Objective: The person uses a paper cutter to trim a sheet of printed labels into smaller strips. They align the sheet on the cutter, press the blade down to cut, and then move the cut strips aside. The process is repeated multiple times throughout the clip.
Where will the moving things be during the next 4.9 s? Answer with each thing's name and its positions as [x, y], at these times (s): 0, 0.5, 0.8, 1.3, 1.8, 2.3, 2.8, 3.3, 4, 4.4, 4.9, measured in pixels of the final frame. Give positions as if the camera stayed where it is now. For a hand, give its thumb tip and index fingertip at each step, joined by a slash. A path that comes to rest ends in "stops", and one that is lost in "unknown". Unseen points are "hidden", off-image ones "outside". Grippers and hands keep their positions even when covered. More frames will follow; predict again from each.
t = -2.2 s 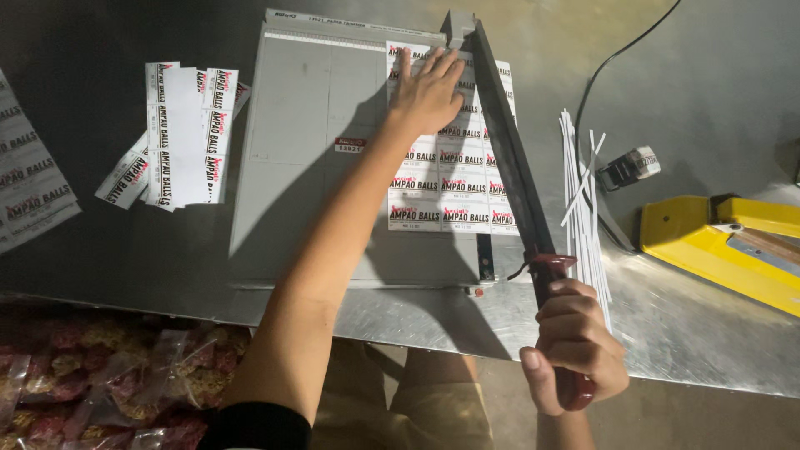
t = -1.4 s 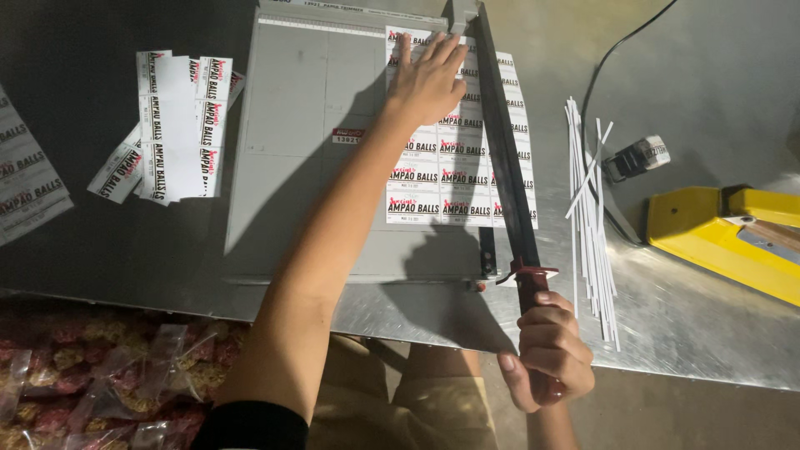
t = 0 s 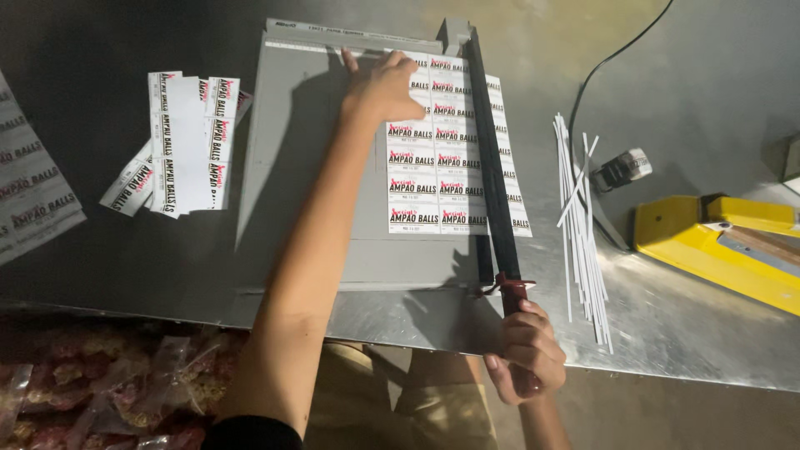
paper cutter blade arm with red handle: [499, 212] [623, 134] [601, 180] [590, 179] [581, 183] [569, 190] [524, 208] [513, 212] [501, 207] stops
printed label sheet: [455, 143] [474, 157] [504, 136] [496, 135] [497, 135] [495, 134] [492, 138] stops
left hand: [414, 118]/[413, 65] [437, 139]/[431, 67] [474, 120]/[454, 42] [468, 120]/[453, 44] [468, 119]/[451, 44] [469, 118]/[447, 44] [462, 122]/[445, 50] [458, 124]/[443, 53] [456, 169]/[444, 77] [448, 173]/[444, 73] [448, 173]/[443, 74]
right hand: [488, 350]/[504, 350] [708, 258]/[734, 268] [670, 277]/[696, 288] [670, 275]/[683, 278] [653, 288]/[665, 290] [608, 312]/[628, 313] [522, 349]/[542, 344] [504, 355]/[525, 354] [494, 344]/[510, 342] [493, 339]/[507, 341] [485, 338]/[498, 340]

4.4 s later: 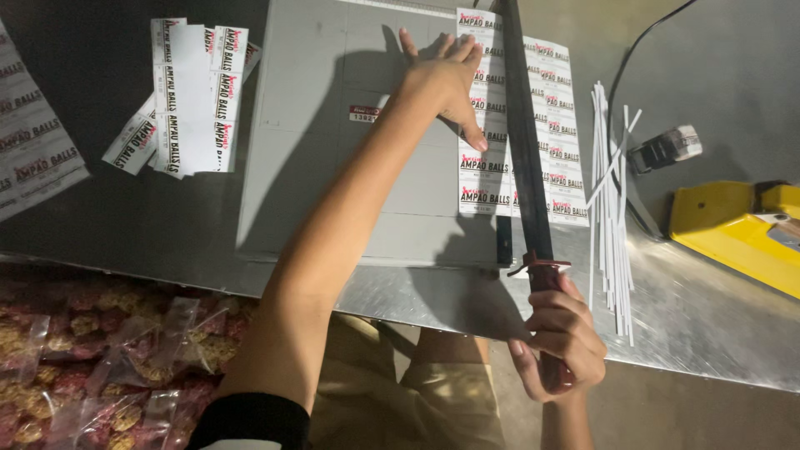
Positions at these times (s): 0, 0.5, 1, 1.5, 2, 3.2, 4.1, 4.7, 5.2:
paper cutter blade arm with red handle: [530, 190] [525, 190] [523, 191] [667, 148] [687, 153] [645, 157] [614, 172] [568, 187] [549, 188]
printed label sheet: [518, 119] [516, 119] [518, 119] [534, 117] [499, 143] [438, 58] [432, 64] [427, 68] [421, 69]
left hand: [474, 155]/[475, 44] [473, 154]/[474, 45] [472, 155]/[473, 42] [526, 182]/[529, 114] [412, 148]/[421, 132] [506, 88]/[495, 33] [504, 91]/[492, 39] [496, 97]/[486, 41] [491, 98]/[484, 45]
right hand: [514, 333]/[528, 336] [504, 330]/[518, 333] [499, 328]/[513, 335] [705, 243]/[730, 257] [717, 217]/[743, 239] [677, 266]/[698, 268] [633, 288]/[638, 294] [552, 316]/[570, 325] [531, 323]/[548, 331]

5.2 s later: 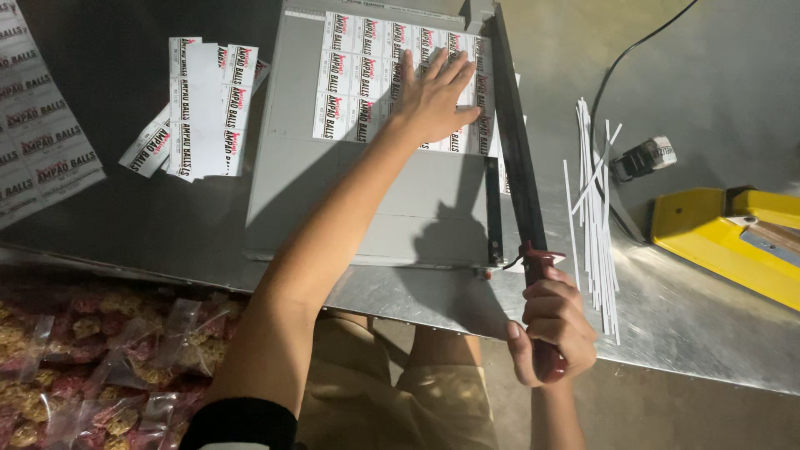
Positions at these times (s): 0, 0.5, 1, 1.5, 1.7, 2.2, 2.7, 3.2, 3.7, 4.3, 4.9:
paper cutter blade arm with red handle: [525, 191] [552, 185] [618, 152] [599, 166] [593, 168] [588, 174] [568, 186] [538, 189] [523, 192] [635, 144] [615, 160]
printed label sheet: [410, 85] [405, 79] [422, 99] [440, 85] [439, 88] [439, 88] [439, 88] [434, 90] [422, 92] [444, 94] [463, 93]
left hand: [476, 111]/[468, 63] [475, 96]/[465, 52] [460, 101]/[457, 57] [480, 90]/[477, 49] [479, 90]/[477, 49] [478, 91]/[475, 50] [480, 91]/[472, 51] [475, 96]/[472, 54] [472, 96]/[468, 56] [468, 85]/[461, 39] [489, 88]/[482, 47]
right hand: [510, 320]/[526, 327] [559, 304]/[574, 308] [688, 228]/[696, 233] [641, 262]/[654, 264] [633, 264]/[646, 265] [619, 270]/[632, 274] [580, 302]/[586, 309] [527, 322]/[543, 324] [508, 324]/[520, 329] [729, 230]/[715, 222] [670, 271]/[670, 261]

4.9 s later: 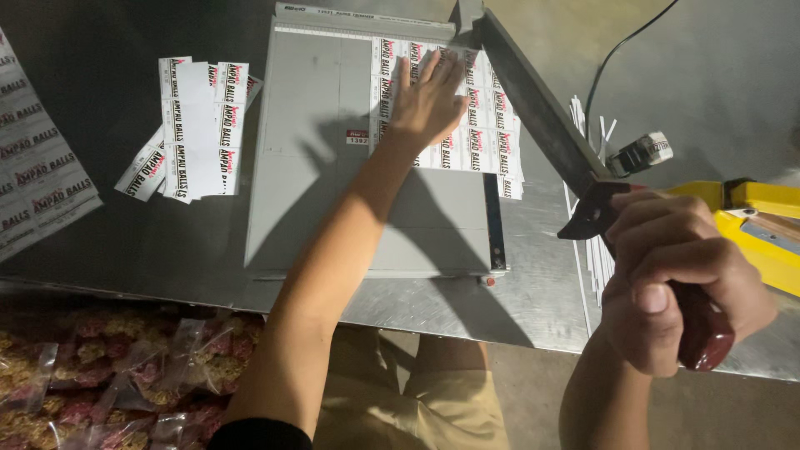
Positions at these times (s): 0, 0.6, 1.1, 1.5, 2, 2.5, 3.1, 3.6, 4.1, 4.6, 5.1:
paper cutter blade arm with red handle: [586, 177] [571, 184] [560, 195] [539, 199] [519, 201] [508, 207] [582, 175] [569, 186] [558, 197] [534, 206] [523, 207]
printed label sheet: [441, 105] [439, 107] [437, 109] [436, 112] [430, 112] [427, 114] [453, 114] [455, 108] [452, 111] [448, 113] [442, 115]
right hand: [643, 284]/[644, 272] [610, 301]/[615, 283] [587, 315]/[593, 303] [552, 330]/[558, 319] [519, 339]/[532, 330] [509, 335]/[523, 338] [648, 267]/[650, 263] [615, 296]/[617, 288] [592, 317]/[596, 311] [535, 334]/[549, 330] [523, 338]/[535, 335]

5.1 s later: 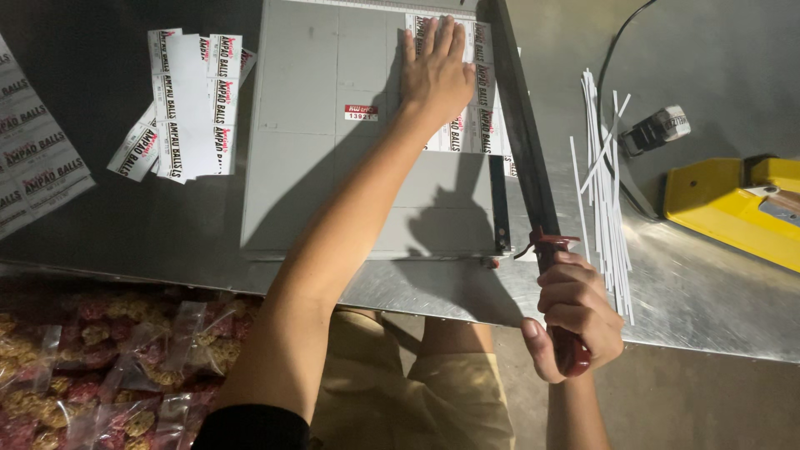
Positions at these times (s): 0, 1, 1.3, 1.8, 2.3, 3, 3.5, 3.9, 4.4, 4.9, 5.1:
paper cutter blade arm with red handle: [535, 181] [583, 156] [583, 156] [573, 169] [577, 171] [544, 175] [525, 177] [587, 166] [586, 158] [573, 169] [573, 172]
printed label sheet: [454, 85] [476, 80] [475, 81] [476, 84] [476, 86] [474, 86] [463, 89] [475, 88] [496, 93] stops
left hand: [469, 65]/[456, 23] [473, 71]/[465, 24] [471, 72]/[461, 26] [472, 70]/[461, 27] [471, 75]/[460, 30] [466, 77]/[459, 31] [465, 78]/[455, 33] [462, 69]/[455, 25] [476, 86]/[471, 32] [475, 86]/[468, 37] [477, 87]/[466, 37]
right hand: [529, 317]/[542, 314] [618, 276]/[622, 264] [616, 281]/[618, 268] [591, 294]/[596, 283] [589, 297]/[596, 285] [540, 308]/[551, 302] [514, 308]/[527, 307] [607, 283]/[610, 274] [621, 277]/[617, 263] [582, 298]/[589, 285] [580, 298]/[587, 288]

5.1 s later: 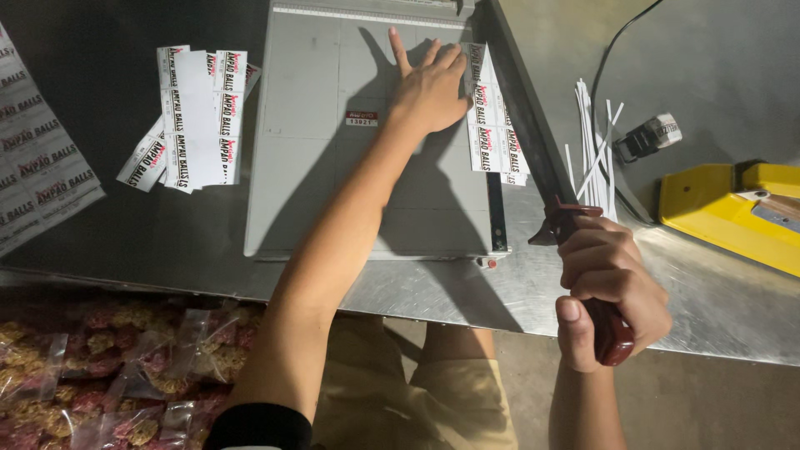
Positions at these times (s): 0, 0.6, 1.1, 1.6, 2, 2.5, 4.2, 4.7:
paper cutter blade arm with red handle: [552, 177] [525, 182] [500, 187] [499, 163] [497, 133] [498, 140] [507, 174] [641, 111]
printed label sheet: [489, 108] [479, 108] [451, 113] [161, 117] [115, 104] stops
printed label sheet: [34, 143] [34, 143] [34, 143] [34, 143] [34, 143] outside [418, 121] [485, 126]
left hand: [469, 101]/[458, 55] [460, 101]/[453, 58] [440, 103]/[438, 59] [169, 100]/[153, 75] [92, 87]/[47, 83] outside [429, 75]/[424, 32] [490, 79]/[481, 35]
right hand: [562, 296]/[571, 287] [521, 308]/[535, 307] [489, 315]/[506, 313] [496, 300]/[508, 301] [497, 274]/[514, 268] [497, 270]/[512, 266] [491, 303]/[507, 298] [739, 193]/[725, 205]

